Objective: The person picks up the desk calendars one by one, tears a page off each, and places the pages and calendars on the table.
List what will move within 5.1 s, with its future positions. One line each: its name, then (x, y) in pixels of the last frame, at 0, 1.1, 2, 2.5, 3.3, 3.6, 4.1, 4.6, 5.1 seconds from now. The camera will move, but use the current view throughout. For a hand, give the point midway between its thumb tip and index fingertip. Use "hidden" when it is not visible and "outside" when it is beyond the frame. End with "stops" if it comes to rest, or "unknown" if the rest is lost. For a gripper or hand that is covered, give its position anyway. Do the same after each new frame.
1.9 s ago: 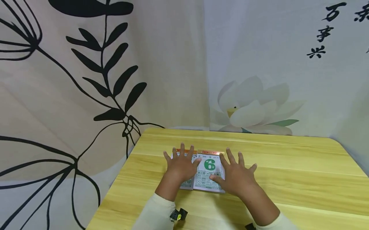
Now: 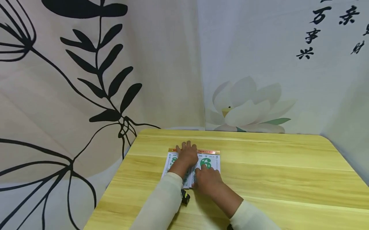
tear-off desk calendar with red-gold binding: (207, 165) (208, 166) (215, 161) (216, 159) (219, 160) (218, 162) stops
calendar page with green 6: (208, 166) (208, 167) (215, 163) stops
left hand: (191, 150) (199, 146) (196, 138) (196, 138) (199, 140) (197, 142) (196, 141) stops
right hand: (192, 179) (195, 182) (203, 176) (204, 177) (208, 172) (215, 173) (224, 176) (219, 174) (207, 178)

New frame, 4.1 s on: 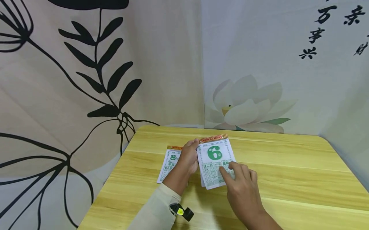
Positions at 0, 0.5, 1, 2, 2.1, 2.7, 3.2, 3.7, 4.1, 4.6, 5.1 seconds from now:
tear-off desk calendar with red-gold binding: (216, 160) (217, 160) (216, 159) (216, 158) (216, 158) (216, 158) (216, 159) (213, 160) (209, 160) (212, 162) (212, 163)
calendar page with green 6: (218, 164) (218, 161) (218, 161) (218, 159) (218, 159) (218, 160) (218, 162) (218, 161) (215, 159) (222, 157) (225, 156)
right hand: (223, 175) (218, 173) (207, 177) (201, 178) (201, 177) (202, 175) (202, 174) (205, 171) (209, 167) (219, 166) (226, 163)

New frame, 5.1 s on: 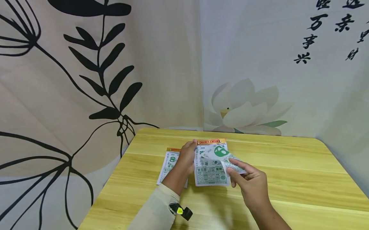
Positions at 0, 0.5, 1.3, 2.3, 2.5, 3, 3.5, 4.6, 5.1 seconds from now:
tear-off desk calendar with red-gold binding: (211, 164) (213, 164) (214, 164) (230, 171) (234, 172) (243, 177) (248, 180) stops
calendar page with green 6: (223, 157) (231, 158) (257, 149) (274, 159) (276, 162) (274, 170) (277, 173) (283, 179) (279, 177)
left hand: (194, 141) (195, 140) (194, 142) (210, 147) (214, 148) (223, 150) (230, 153) (231, 158) (227, 154)
right hand: (225, 164) (235, 164) (249, 162) (263, 162) (265, 164) (267, 170) (269, 175) (269, 185) (270, 189)

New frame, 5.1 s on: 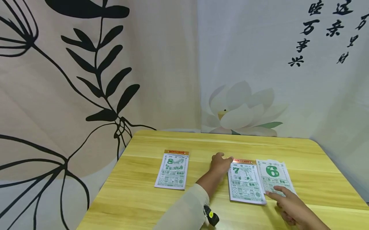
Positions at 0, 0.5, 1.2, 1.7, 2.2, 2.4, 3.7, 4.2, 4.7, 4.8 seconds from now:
left hand: (224, 155) (217, 153) (203, 153) (192, 151) (178, 150) (175, 150) (166, 149) (162, 149) (167, 153) (167, 152)
right hand: (267, 189) (260, 185) (238, 178) (227, 176) (217, 173) (212, 172) (183, 176) stops

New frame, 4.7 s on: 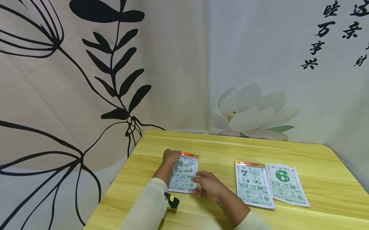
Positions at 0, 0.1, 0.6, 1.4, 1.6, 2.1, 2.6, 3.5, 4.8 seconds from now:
tear-off desk calendar with red-gold binding: (184, 172) (184, 172) (185, 172) (190, 160) (190, 156) (197, 153) stops
calendar page with green 8: (184, 174) (184, 174) (184, 174) (190, 161) (190, 158) (197, 155) stops
left hand: (175, 153) (175, 152) (178, 149) (177, 139) (174, 137) (176, 136) (180, 136) (181, 137) (184, 137)
right hand: (190, 176) (190, 176) (191, 175) (198, 171) (197, 170) (193, 169) (192, 170) (200, 167) (199, 167)

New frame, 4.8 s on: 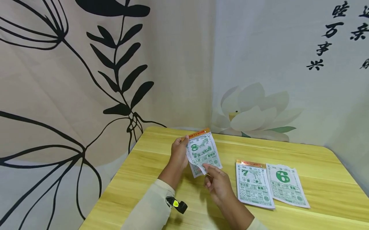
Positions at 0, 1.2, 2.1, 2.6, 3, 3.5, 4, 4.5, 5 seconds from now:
tear-off desk calendar with red-gold binding: (202, 153) (203, 152) (198, 155) (197, 157) (197, 156) (197, 156) (196, 155) stops
calendar page with green 8: (204, 153) (204, 153) (203, 152) (206, 148) (209, 147) (211, 148) (215, 150) (211, 151) (218, 152)
left hand: (185, 135) (187, 133) (184, 135) (182, 135) (182, 135) (182, 135) (180, 135) stops
right hand: (201, 165) (197, 166) (199, 164) (204, 160) (208, 159) (211, 158) (214, 159) (219, 159) (222, 157)

